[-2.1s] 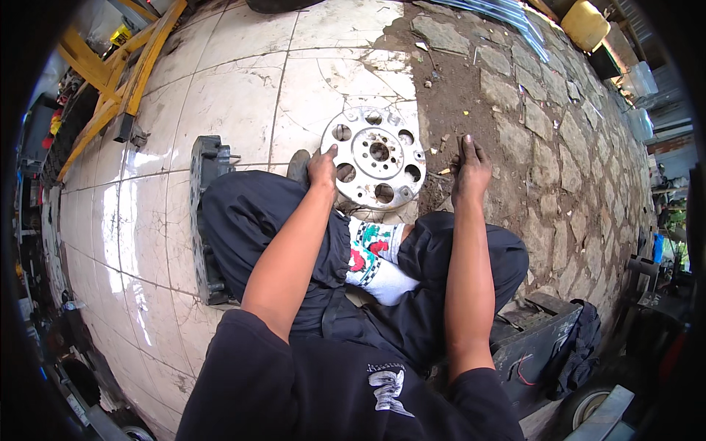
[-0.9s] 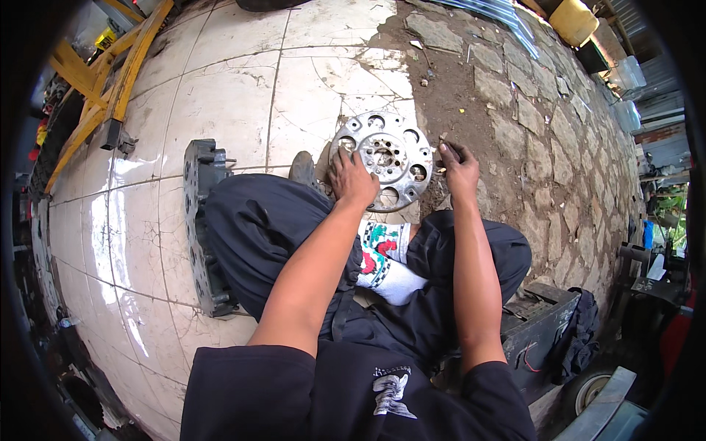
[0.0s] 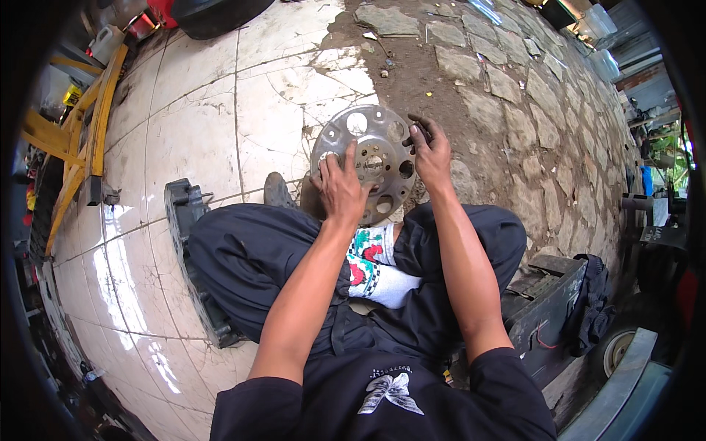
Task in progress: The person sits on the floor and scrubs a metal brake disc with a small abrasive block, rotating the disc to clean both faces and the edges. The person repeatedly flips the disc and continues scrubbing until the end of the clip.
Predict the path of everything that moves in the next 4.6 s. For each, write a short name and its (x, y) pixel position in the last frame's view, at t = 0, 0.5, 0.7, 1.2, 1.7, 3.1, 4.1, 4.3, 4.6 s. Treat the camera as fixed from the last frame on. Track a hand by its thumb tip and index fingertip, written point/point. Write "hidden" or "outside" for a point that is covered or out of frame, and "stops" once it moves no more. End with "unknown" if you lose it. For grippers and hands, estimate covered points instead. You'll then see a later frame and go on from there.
round metal disc with holes: (366, 164) (383, 174) (383, 180) (388, 161) (383, 162) (400, 142) (397, 158) (398, 163) (397, 167)
small dark abrasive piece: (420, 131) (421, 141) (423, 147) (439, 150) (387, 172) (436, 124) (421, 158) (436, 133) (443, 138)
left hand: (370, 186)/(350, 142) (376, 191)/(378, 171) (359, 176)/(337, 157) (361, 180)/(357, 168) (380, 189)/(380, 170) (403, 155)/(405, 139) (402, 179)/(406, 158) (394, 188)/(396, 166) (394, 197)/(393, 178)
right hand: (410, 129)/(410, 121) (398, 142)/(415, 136) (402, 150)/(415, 145) (420, 144)/(427, 137) (383, 164)/(383, 153) (411, 124)/(418, 116) (411, 145)/(416, 138) (411, 139)/(416, 132) (417, 136)/(423, 125)

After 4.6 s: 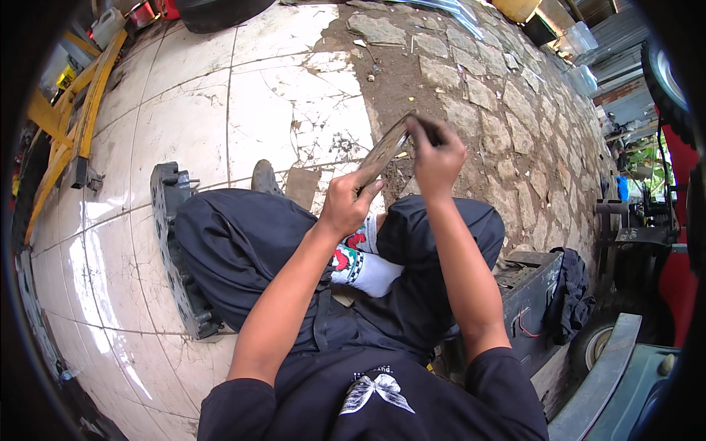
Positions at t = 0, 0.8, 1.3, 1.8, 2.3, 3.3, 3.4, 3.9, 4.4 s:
round metal disc with holes: (383, 158) (371, 158) (358, 161) (374, 164) (386, 158) (340, 146) (338, 143) (334, 145) (327, 150)
small dark abrasive piece: (426, 131) (423, 120) (393, 132) (439, 101) (421, 114) (364, 179) (366, 179) (364, 180) (378, 189)
left hand: (379, 184)/(379, 168) (362, 179)/(358, 174) (347, 175)/(344, 171) (351, 186)/(348, 178) (364, 176)/(362, 167) (320, 132)/(351, 157) (318, 133)/(351, 156) (319, 140)/(347, 154) (307, 137)/(343, 154)
right hand: (403, 128)/(409, 120) (399, 122)/(403, 120) (384, 117)/(388, 115) (427, 83)/(424, 83) (418, 109)/(415, 108) (353, 173)/(359, 167) (352, 176)/(360, 171) (349, 174)/(357, 170) (370, 182)/(371, 180)

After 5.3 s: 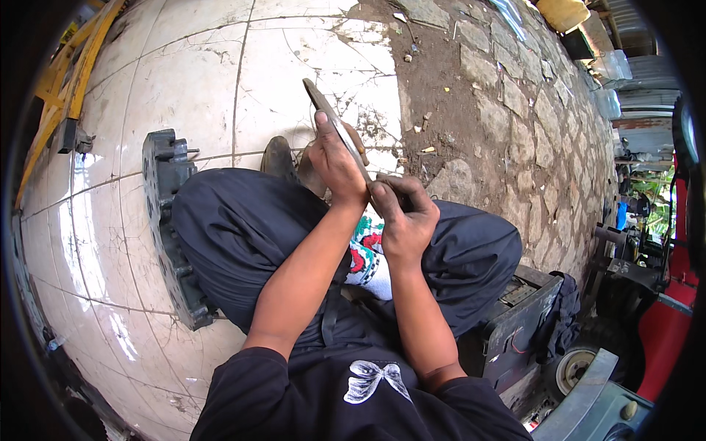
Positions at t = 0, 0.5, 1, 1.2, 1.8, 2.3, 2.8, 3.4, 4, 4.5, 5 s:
round metal disc with holes: (345, 137) (350, 137) (348, 136) (348, 137) (354, 137) (360, 140) (361, 142) (374, 136) (381, 134) (395, 150) (400, 150)
small dark abrasive piece: (389, 192) (387, 168) (392, 188) (391, 175) (395, 168) (402, 162) (397, 124) (423, 146) (444, 151) (425, 150) (438, 145)
left hand: (313, 117)/(356, 141) (324, 119)/(362, 146) (323, 119)/(363, 147) (328, 119)/(364, 145) (343, 128)/(371, 146) (361, 137)/(385, 153) (369, 136)/(387, 153) (376, 123)/(389, 160) (378, 155)/(386, 131) (386, 164)/(394, 147) (382, 165)/(392, 149)
right hand: (370, 185)/(376, 179) (370, 161)/(376, 160) (375, 176)/(380, 174) (372, 168)/(378, 166) (376, 160)/(382, 162) (382, 152)/(388, 154) (380, 121)/(389, 124) (429, 134)/(425, 136) (437, 143)/(437, 137) (417, 139)/(426, 130) (420, 133)/(428, 132)

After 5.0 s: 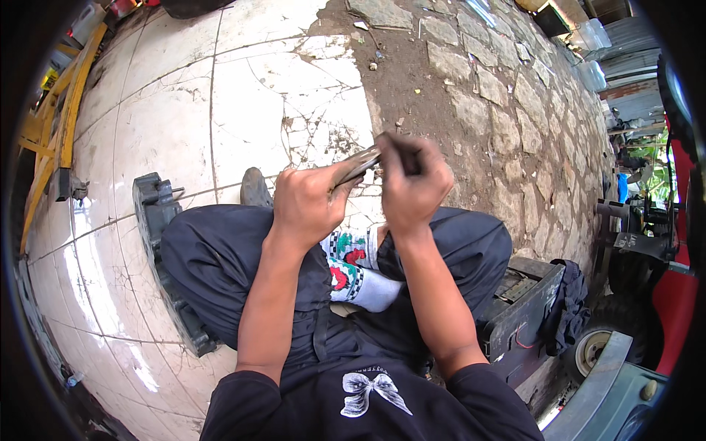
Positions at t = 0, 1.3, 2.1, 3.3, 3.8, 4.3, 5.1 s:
round metal disc with holes: (363, 165) (353, 167) (357, 167) (359, 166) (358, 166) (379, 170) (384, 175)
small dark abrasive piece: (399, 154) (403, 155) (413, 157) (414, 157) (412, 162) (439, 166) (418, 167)
left hand: (347, 183)/(354, 166) (327, 188)/(338, 170) (327, 189)/(338, 174) (328, 189)/(340, 174) (330, 186)/(337, 171) (345, 197)/(353, 180) (377, 196)/(381, 175)
right hand: (379, 145)/(387, 143) (397, 136)/(401, 138) (399, 146)/(406, 144) (399, 145)/(406, 144) (397, 147)/(400, 147) (431, 150)/(434, 143) (396, 163)/(405, 158)

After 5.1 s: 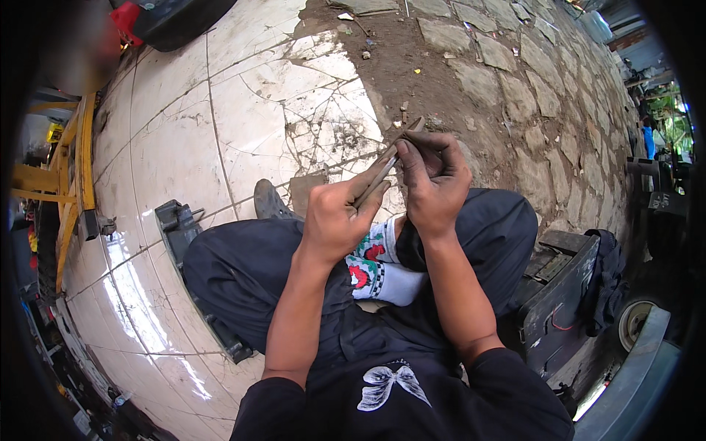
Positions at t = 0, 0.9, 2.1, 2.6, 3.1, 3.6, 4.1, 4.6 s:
round metal disc with holes: (384, 168) (383, 160) (380, 160) (374, 158) (371, 157) (375, 158) (378, 162) (368, 170)
small dark abrasive piece: (417, 153) (408, 163) (397, 184) (394, 178) (388, 182) (394, 169) (412, 156) (404, 153)
left hand: (380, 190)/(381, 167) (384, 183)/(384, 165) (366, 173)/(396, 155) (365, 174)/(392, 148) (364, 173)/(388, 144) (359, 183)/(387, 156) (380, 191)/(379, 168) (357, 195)/(359, 173)
right hand: (393, 152)/(402, 146) (390, 155)/(398, 154) (383, 166)/(394, 168) (378, 163)/(393, 162) (375, 163)/(386, 163) (382, 146)/(395, 145) (396, 135)/(407, 136) (389, 138)/(399, 136)

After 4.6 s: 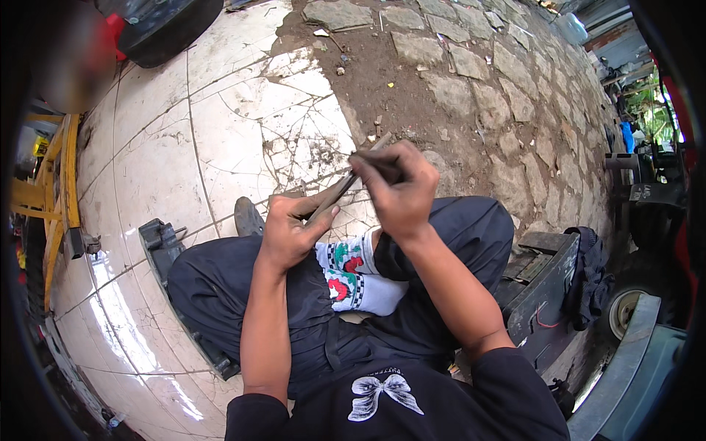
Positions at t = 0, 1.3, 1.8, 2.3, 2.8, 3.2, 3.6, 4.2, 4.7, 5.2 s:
round metal disc with holes: (344, 185) (344, 181) (354, 172) (353, 173) (352, 178) (347, 178) (351, 174) (349, 183) (351, 177) (357, 177)
small dark abrasive piece: (378, 168) (397, 141) (413, 145) (407, 145) (392, 161) (375, 167) (397, 140) (384, 166) (403, 156) (399, 156)
left hand: (335, 209)/(336, 188) (331, 187)/(327, 169) (337, 196)/(340, 177) (338, 201)/(342, 178) (351, 204)/(352, 181) (339, 201)/(341, 182) (335, 197)/(339, 181) (341, 208)/(345, 191) (342, 203)/(344, 186) (353, 205)/(355, 187)
right hand: (363, 153)/(373, 151) (388, 129)/(389, 127) (406, 137)/(404, 124) (400, 138)/(397, 127) (376, 155)/(378, 143) (366, 151)/(369, 141) (374, 138)/(376, 128) (375, 156)/(376, 144) (384, 154)/(387, 142) (383, 151)/(388, 139)

